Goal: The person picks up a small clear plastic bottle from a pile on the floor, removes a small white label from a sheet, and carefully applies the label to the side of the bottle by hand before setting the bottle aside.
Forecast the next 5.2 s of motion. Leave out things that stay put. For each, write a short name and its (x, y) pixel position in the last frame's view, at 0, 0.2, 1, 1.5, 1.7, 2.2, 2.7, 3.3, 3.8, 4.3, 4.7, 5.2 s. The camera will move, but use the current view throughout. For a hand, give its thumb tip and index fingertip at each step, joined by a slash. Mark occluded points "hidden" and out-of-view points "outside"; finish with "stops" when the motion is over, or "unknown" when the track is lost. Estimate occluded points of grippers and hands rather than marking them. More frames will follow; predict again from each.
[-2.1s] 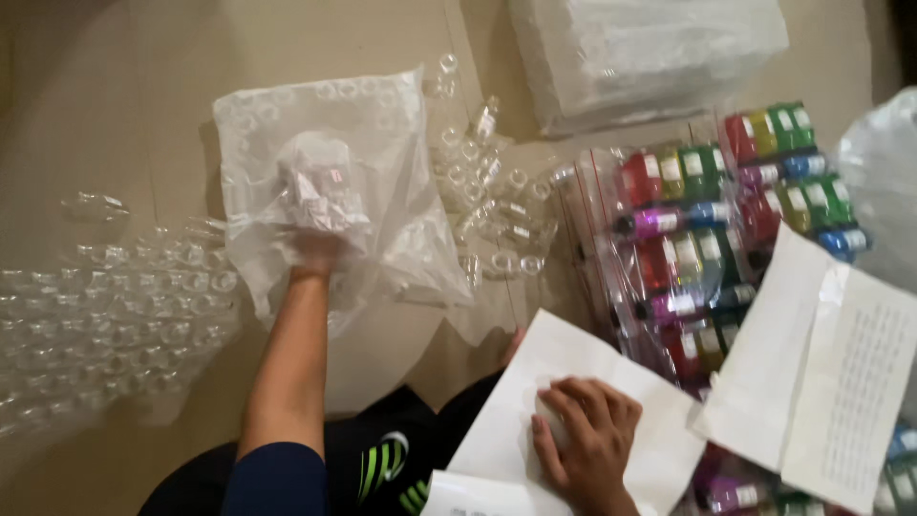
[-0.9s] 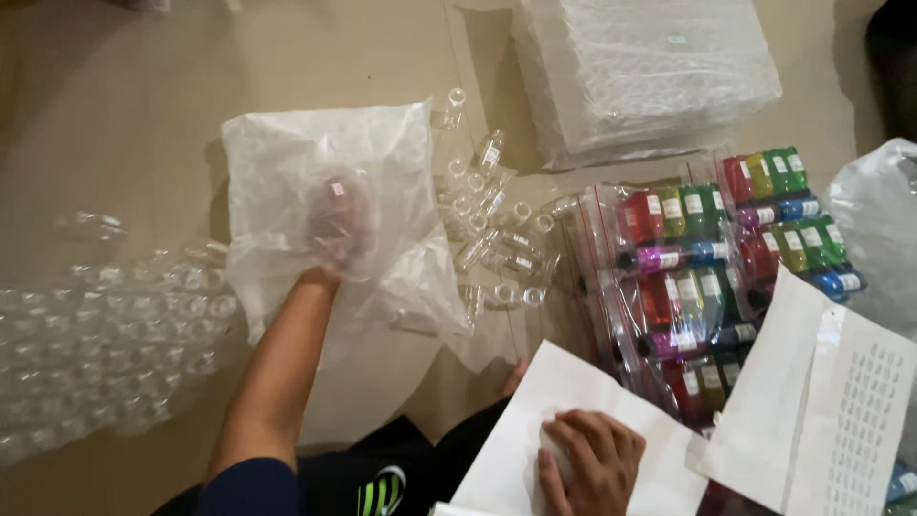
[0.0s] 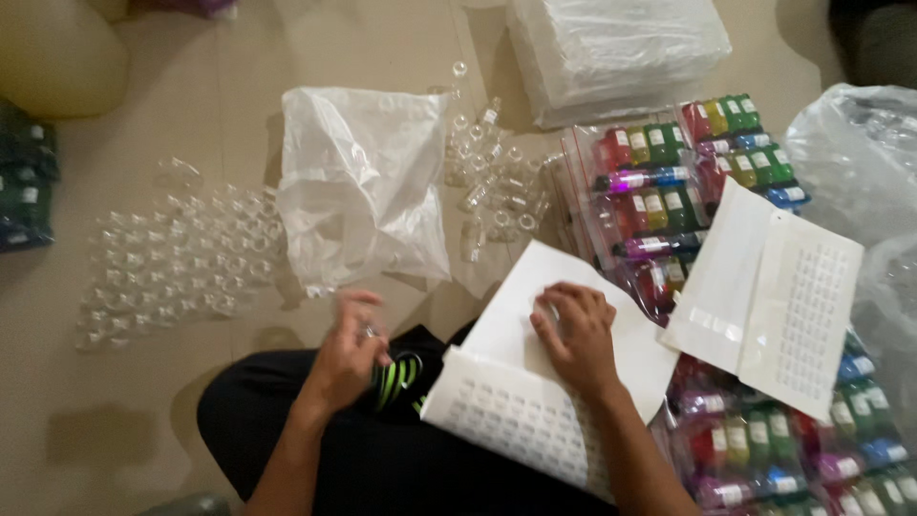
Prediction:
small clear plastic bottle: (368, 333) (406, 376) (425, 369) (411, 376) (412, 375) (415, 371) (419, 371) (413, 350) (427, 324) (461, 336) (474, 337) (482, 338)
small white label: hidden hidden hidden hidden hidden hidden (544, 369) (503, 370) (499, 351) (510, 349) (502, 353) (500, 353)
left hand: (379, 345)/(375, 318) (453, 395)/(448, 355) (460, 377)/(452, 374) (442, 378)/(437, 376) (440, 376)/(435, 377) (441, 372)/(437, 374) (441, 373)/(438, 373) (450, 357)/(420, 337) (433, 346)/(398, 301) (460, 357)/(455, 318) (468, 356)/(470, 331) (475, 353)/(481, 332)
right hand: (536, 325)/(540, 309) (547, 324)/(547, 299) (550, 395)/(545, 373) (553, 398)/(549, 380) (547, 391)/(542, 377) (546, 390)/(540, 377) (550, 385)/(544, 383) (519, 374)/(518, 368) (502, 360)/(503, 346) (520, 352)/(523, 347) (511, 358)/(512, 340) (510, 357)/(528, 337)

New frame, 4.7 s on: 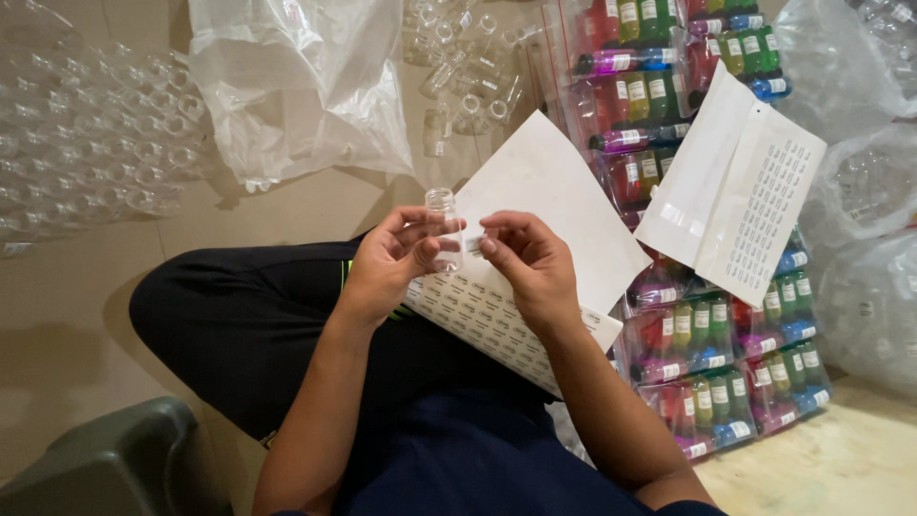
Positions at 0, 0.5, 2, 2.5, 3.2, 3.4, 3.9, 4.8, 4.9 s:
large white folded label sheet: (527, 252) (527, 252) (527, 252) (527, 252) (527, 252) (528, 257) (535, 248) (539, 235) (537, 250)
small clear plastic bottle: (444, 229) (453, 230) (455, 230) (454, 233) (457, 238) (453, 208) (430, 64) (426, 84) (426, 84)
left hand: (439, 249)/(439, 223) (445, 246)/(451, 225) (446, 243)/(455, 223) (445, 242)/(457, 222) (471, 262)/(472, 230) (464, 218)/(450, 176) (448, 83)/(432, 47) (475, 184)/(477, 168) (487, 245)/(496, 191)
right hand: (484, 250)/(487, 231) (484, 250)/(502, 228) (480, 249)/(499, 236) (476, 250)/(497, 236) (467, 259)/(486, 241) (476, 260)/(485, 253) (485, 263)/(490, 262) (493, 254)/(498, 256) (494, 258)/(498, 260)

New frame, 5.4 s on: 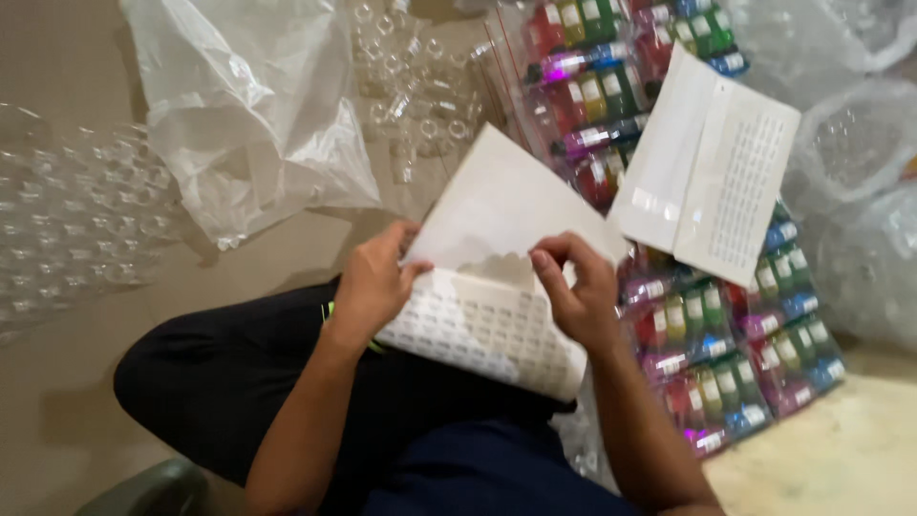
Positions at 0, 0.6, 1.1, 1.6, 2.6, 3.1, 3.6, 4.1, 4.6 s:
large white folded label sheet: (497, 265) (488, 231) (487, 233) (487, 235) stops
left hand: (435, 275)/(421, 241) (416, 250)/(400, 218) (413, 249)/(397, 218) (413, 252)/(397, 219) (416, 252)/(397, 212) (493, 280)/(491, 265) stops
right hand: (537, 260)/(533, 260) (527, 286)/(519, 265) (521, 288)/(515, 271) (519, 287)/(516, 272) (518, 286)/(514, 274) (516, 283)/(515, 275) (515, 282)/(514, 276) (513, 283)/(511, 273) (521, 279)/(518, 282)

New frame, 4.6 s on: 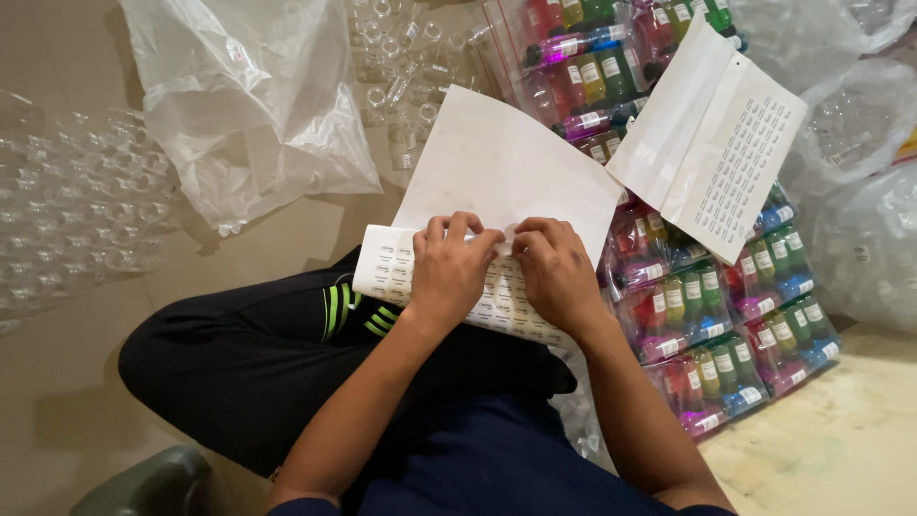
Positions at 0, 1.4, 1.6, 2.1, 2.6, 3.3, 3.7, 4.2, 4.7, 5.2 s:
large white folded label sheet: (491, 221) (494, 240) stops
small clear plastic bottle: hidden hidden hidden hidden hidden (222, 135) (326, 129) (356, 125) stops
small white label: (507, 239) (391, 108) (388, 111) (383, 111) (379, 110) (386, 110) (379, 114) (373, 118) (377, 127) (370, 124)
left hand: (493, 259)/(498, 248) (280, 167)/(288, 154) (280, 146)/(280, 146) (316, 76)/(269, 41) (344, 73)/(293, 31) (227, 171)/(221, 154) (314, 144)/(331, 128) (345, 142)/(356, 126) (343, 142)/(347, 127) (355, 143)/(352, 131)
right hand: (522, 258)/(518, 261) (399, 105)/(402, 102) (399, 107)/(403, 103) (394, 109)/(396, 105) (386, 110)/(389, 107) (392, 114)/(392, 106) (384, 115)/(384, 108) (381, 118)/(378, 106) (380, 127)/(380, 117) (376, 125)/(374, 111)

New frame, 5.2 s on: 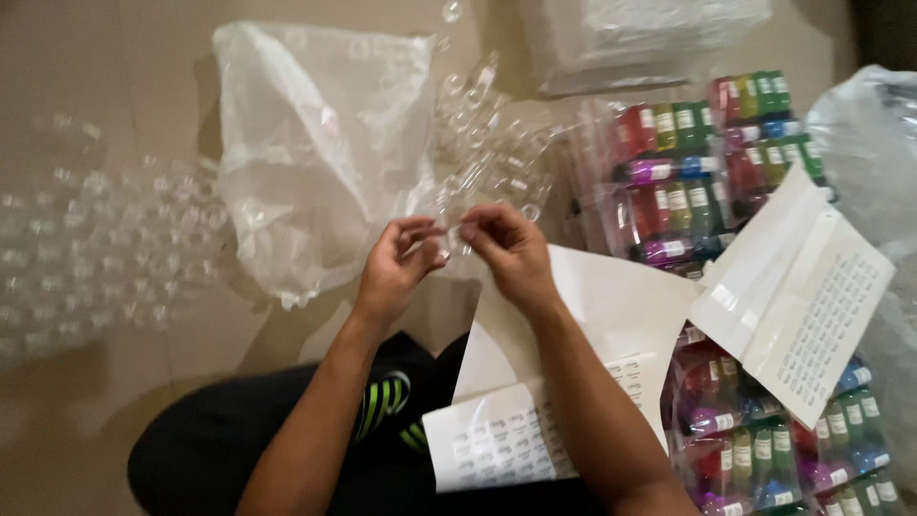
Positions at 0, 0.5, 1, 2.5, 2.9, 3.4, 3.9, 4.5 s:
left hand: (432, 249)/(426, 230) (436, 248)/(431, 228) (437, 249)/(434, 229) (439, 250)/(439, 231) (438, 249)/(439, 231) (439, 250)/(441, 233) (441, 249)/(446, 230) (423, 226)/(411, 217)
right hand: (462, 240)/(463, 226) (460, 241)/(467, 219) (460, 242)/(469, 220) (460, 240)/(472, 219) (459, 241)/(473, 220) (458, 241)/(473, 221) (451, 252)/(460, 232) (447, 263)/(450, 238)

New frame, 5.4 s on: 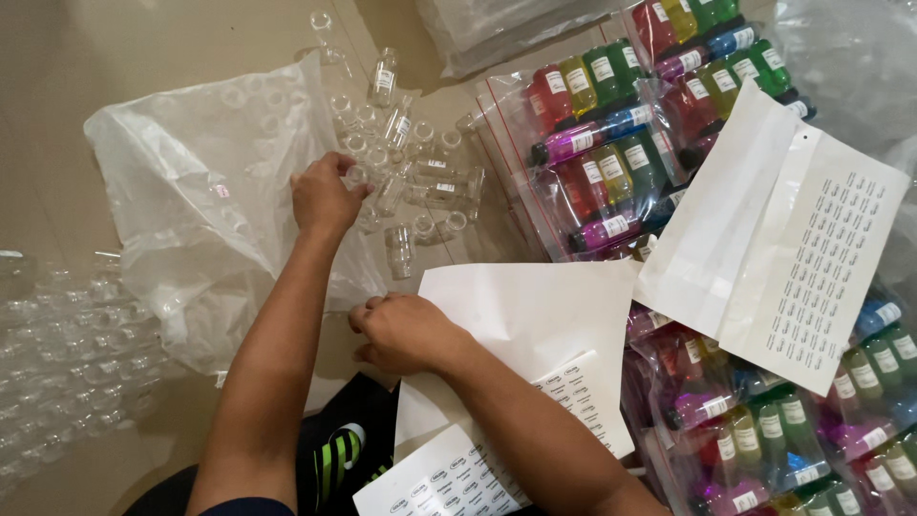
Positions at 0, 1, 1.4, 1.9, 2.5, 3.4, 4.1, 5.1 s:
large white folded label sheet: (509, 398) (509, 398) (509, 398) (509, 398) (509, 398) (513, 411) (515, 369) (506, 344)
translucent white plastic bag: (236, 215) (243, 212) (232, 216) (229, 219) (221, 229) (204, 274) stops
small clear plastic bottle: hidden hidden hidden hidden (231, 344) (365, 472) (388, 443) hidden
left hand: (373, 190)/(358, 165) (269, 258)/(265, 285) (263, 163)/(237, 136) (237, 158)/(241, 162) (234, 332)/(225, 330) (402, 497)/(402, 481) (413, 458)/(420, 441) (510, 416)/(512, 397)
right hand: (356, 364)/(366, 338) (365, 363)/(372, 341) (361, 362)/(372, 341) (362, 361)/(371, 340) (357, 351)/(366, 333) (433, 292)/(425, 298) (516, 452)/(504, 425) (552, 412)/(541, 388)

